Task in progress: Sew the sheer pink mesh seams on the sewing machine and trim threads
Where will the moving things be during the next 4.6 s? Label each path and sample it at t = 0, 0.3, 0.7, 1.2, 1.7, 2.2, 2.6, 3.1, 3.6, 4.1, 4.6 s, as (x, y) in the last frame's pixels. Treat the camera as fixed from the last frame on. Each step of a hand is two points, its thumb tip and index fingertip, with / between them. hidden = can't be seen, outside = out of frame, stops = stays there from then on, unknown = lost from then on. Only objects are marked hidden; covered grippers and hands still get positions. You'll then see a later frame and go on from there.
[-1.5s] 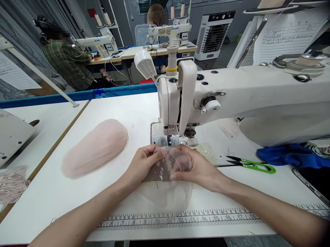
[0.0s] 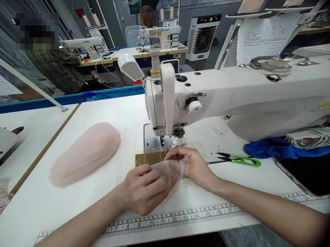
sheer pink mesh piece: (169, 170) (169, 170) (169, 171) (169, 170) (169, 171) (169, 171) (172, 171) (172, 171) (171, 171) (171, 170) (156, 173)
left hand: (167, 183)/(172, 184) (168, 182)/(172, 183) (167, 183)/(172, 182) (166, 180)/(171, 181) (167, 180)/(168, 184) (170, 181)/(171, 186) (173, 187)/(172, 192) (174, 189)/(173, 194) (173, 187)/(169, 193) (167, 186)/(174, 188) (152, 146)/(152, 155)
right hand: (166, 162)/(166, 161) (165, 162)/(166, 162) (166, 162)/(166, 162) (166, 162)/(167, 163) (166, 161)/(166, 162) (167, 160)/(166, 158) (169, 158)/(170, 157) (170, 158)/(170, 156) (169, 158)/(170, 156) (168, 159)/(169, 156) (162, 170)/(161, 160)

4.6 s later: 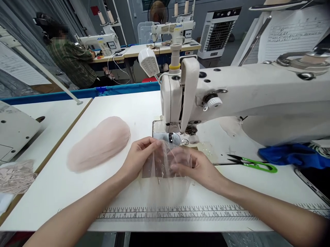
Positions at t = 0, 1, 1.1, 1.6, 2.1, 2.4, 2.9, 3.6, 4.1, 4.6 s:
sheer pink mesh piece: (166, 168) (163, 168) (166, 169) (165, 167) (167, 168) (167, 170) (172, 170) (172, 171) (169, 176) (176, 166)
left hand: (163, 141)/(162, 150) (174, 158)/(169, 146) (177, 167)/(172, 154) (172, 156)/(165, 155) (172, 160)/(160, 163) (169, 158)/(165, 154) (166, 157)/(175, 155) (171, 160)/(173, 161) (175, 169)/(171, 175) (168, 159)/(175, 153)
right hand: (172, 165)/(170, 156) (174, 163)/(177, 164) (174, 165)/(175, 162) (176, 159)/(178, 159) (178, 156)/(179, 158) (177, 159)/(176, 158) (179, 159)/(177, 157) (181, 161)/(177, 163) (180, 167)/(178, 171) (177, 152)/(176, 154)

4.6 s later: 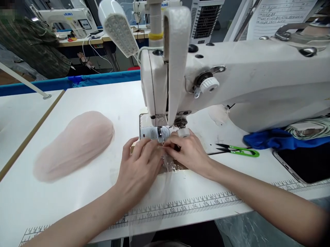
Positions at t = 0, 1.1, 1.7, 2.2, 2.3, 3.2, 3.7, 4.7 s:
sheer pink mesh piece: (165, 161) (162, 159) (163, 158) (162, 158) (163, 159) (157, 155) (159, 142) (159, 148)
left hand: (157, 156)/(164, 148) (160, 151)/(164, 140) (161, 151)/(164, 139) (160, 150)/(164, 138) (161, 150)/(164, 138) (146, 149)/(153, 155) (157, 144)/(155, 150) (158, 161)/(166, 153)
right hand: (166, 146)/(166, 148) (169, 147)/(165, 140) (169, 146)/(164, 139) (169, 144)/(165, 138) (169, 144)/(165, 138) (170, 147)/(167, 151) (173, 138)/(166, 140) (175, 150)/(170, 154)

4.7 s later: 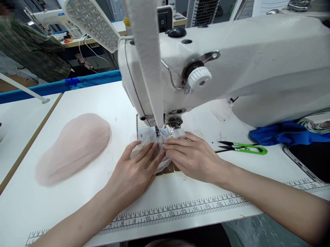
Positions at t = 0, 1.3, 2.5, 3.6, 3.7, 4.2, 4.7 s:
sheer pink mesh piece: (156, 150) (157, 146) (156, 144) (157, 154) (156, 156) (158, 145) (158, 143)
left hand: (156, 163)/(164, 154) (154, 157)/(161, 146) (152, 151)/(160, 140) (154, 153)/(147, 148) (149, 148)/(148, 145) (147, 148)/(156, 140) (147, 151)/(159, 141)
right hand: (173, 150)/(168, 155) (167, 148)/(160, 145) (166, 148)/(160, 141) (173, 142)/(163, 141) (171, 148)/(157, 148) (163, 153)/(166, 150) (168, 145)/(163, 140)

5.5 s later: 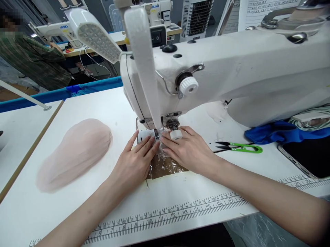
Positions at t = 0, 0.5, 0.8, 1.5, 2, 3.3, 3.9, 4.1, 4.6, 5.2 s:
sheer pink mesh piece: (158, 143) (159, 143) (159, 142) (159, 142) (158, 141) (157, 138) (155, 137) (156, 138) (156, 138) (167, 167)
left hand: (148, 155)/(159, 142) (149, 154)/(158, 141) (151, 157)/(159, 144) (152, 158)/(159, 145) (152, 156)/(159, 142) (153, 154)/(157, 140) (152, 152)/(156, 138) (152, 150)/(156, 137) (151, 149)/(153, 137) (158, 165)/(163, 164)
right hand: (164, 147)/(161, 139) (162, 162)/(163, 146) (167, 150)/(162, 152) (169, 150)/(162, 154) (168, 147)/(162, 152) (163, 150)/(160, 145) (162, 151)/(159, 141) (162, 151)/(159, 141) (166, 145)/(167, 141) (174, 177)/(169, 174)

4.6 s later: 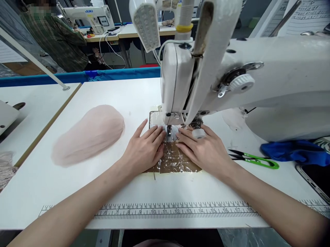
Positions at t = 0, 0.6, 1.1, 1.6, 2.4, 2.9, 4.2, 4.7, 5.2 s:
sheer pink mesh piece: (170, 134) (181, 163) (174, 184) (178, 181) (182, 178) (182, 178) (182, 177) (182, 177) (171, 173)
left hand: (163, 144)/(167, 132) (171, 160)/(177, 161) (170, 151)/(168, 169) (174, 173)/(172, 171) (173, 173)/(181, 159) (171, 171)/(177, 165) (170, 167)/(179, 154) (171, 165)/(179, 156) (153, 147)/(165, 148)
right hand: (180, 142)/(179, 139) (190, 175)/(185, 170) (185, 161)/(177, 157) (191, 156)/(186, 155) (192, 155)/(188, 153) (192, 153)/(190, 152) (194, 151)/(192, 151) (193, 149)/(191, 150) (189, 179)/(184, 185)

